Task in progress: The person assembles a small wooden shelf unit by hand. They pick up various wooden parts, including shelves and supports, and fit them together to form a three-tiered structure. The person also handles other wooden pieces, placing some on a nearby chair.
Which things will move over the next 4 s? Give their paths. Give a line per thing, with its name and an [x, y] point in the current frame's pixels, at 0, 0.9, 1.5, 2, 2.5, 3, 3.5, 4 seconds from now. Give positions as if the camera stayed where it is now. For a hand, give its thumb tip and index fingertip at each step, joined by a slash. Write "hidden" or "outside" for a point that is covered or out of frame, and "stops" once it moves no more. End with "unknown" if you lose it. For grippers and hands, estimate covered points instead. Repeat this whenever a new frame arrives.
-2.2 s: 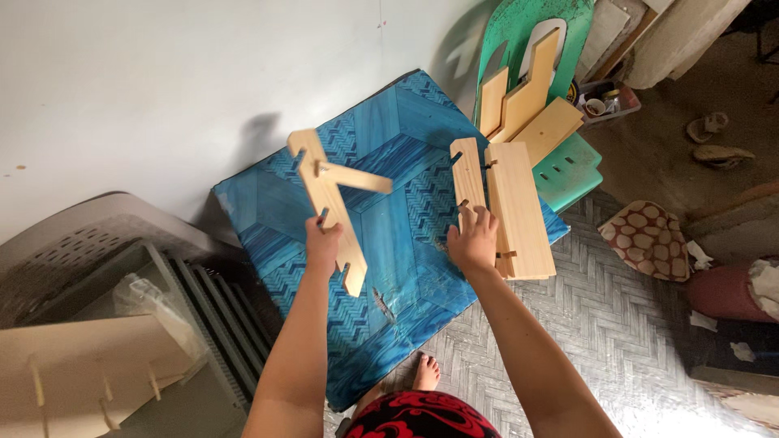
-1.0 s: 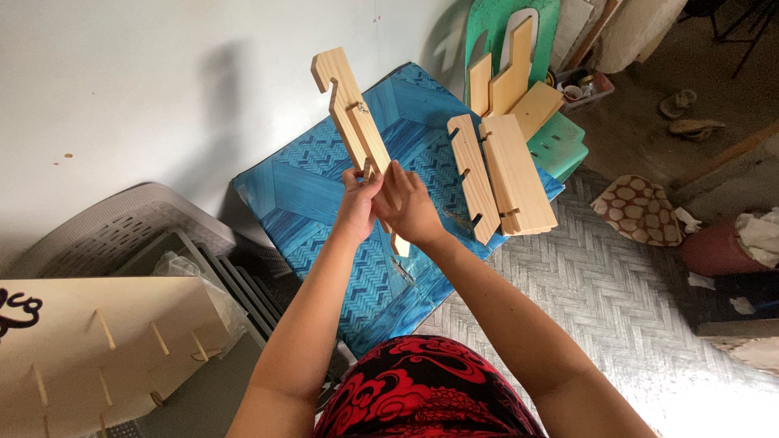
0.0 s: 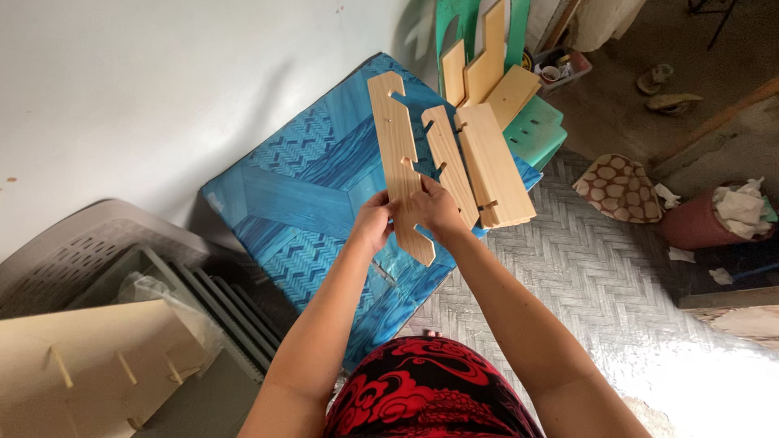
notched wooden side support with pivoting leg: [400, 167] [414, 183] [420, 183] [417, 167] stops
left hand: [396, 198]/[401, 190] [411, 196]/[413, 193] [419, 200]/[418, 200] [418, 194]/[415, 187] [416, 183]/[420, 176] [451, 185]/[454, 179] [487, 176]/[486, 170] [491, 172]/[488, 166]
right hand: [416, 194]/[408, 178] [499, 172]/[499, 167] [499, 178]/[498, 173] [482, 188]/[482, 183] [476, 198]/[474, 192] [519, 205]/[515, 196] [562, 186]/[556, 181] [531, 176]/[530, 167]

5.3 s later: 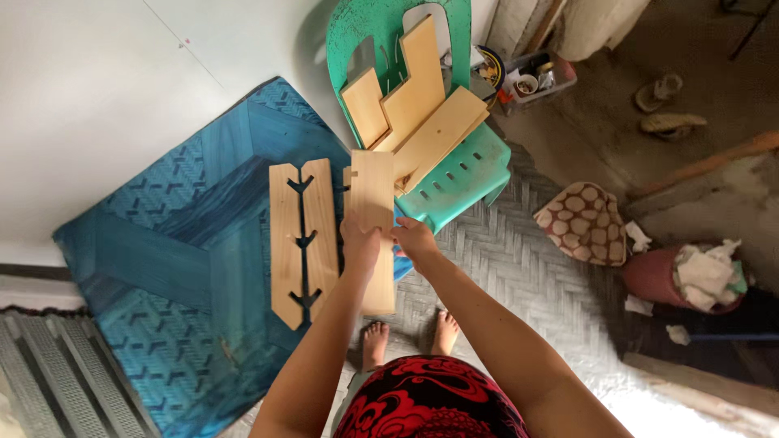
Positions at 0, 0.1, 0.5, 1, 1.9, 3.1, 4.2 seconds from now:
slotted wooden shelf board: [372, 229] [382, 226] [442, 177] [472, 170] [455, 186] [451, 174] [451, 174]
slotted wooden shelf board: [348, 213] [348, 213] [348, 213] [348, 213] [348, 213] [348, 213] [382, 208]
left hand: [377, 229]/[354, 211] [387, 222]/[374, 201] [435, 177]/[414, 158] [428, 154]/[412, 140] [407, 146]/[399, 135] [354, 216]/[343, 205] [377, 223]/[375, 205]
right hand: [392, 231]/[396, 220] [400, 224]/[400, 216] [455, 186]/[450, 177] [478, 178]/[478, 174] [462, 195]/[462, 193] [395, 202]/[392, 198] [399, 228]/[405, 195]

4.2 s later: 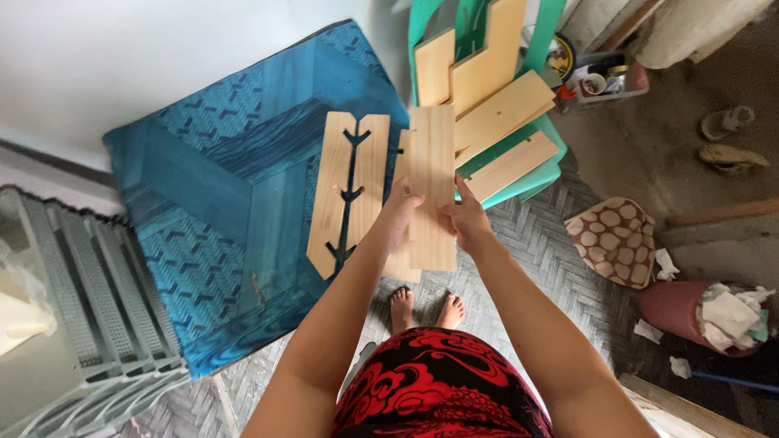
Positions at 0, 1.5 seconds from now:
slotted wooden shelf board: [432, 186] [508, 171]
left hand: [422, 199]/[422, 180] [463, 127]/[451, 114]
right hand: [442, 209]/[455, 177] [500, 184]/[507, 183]

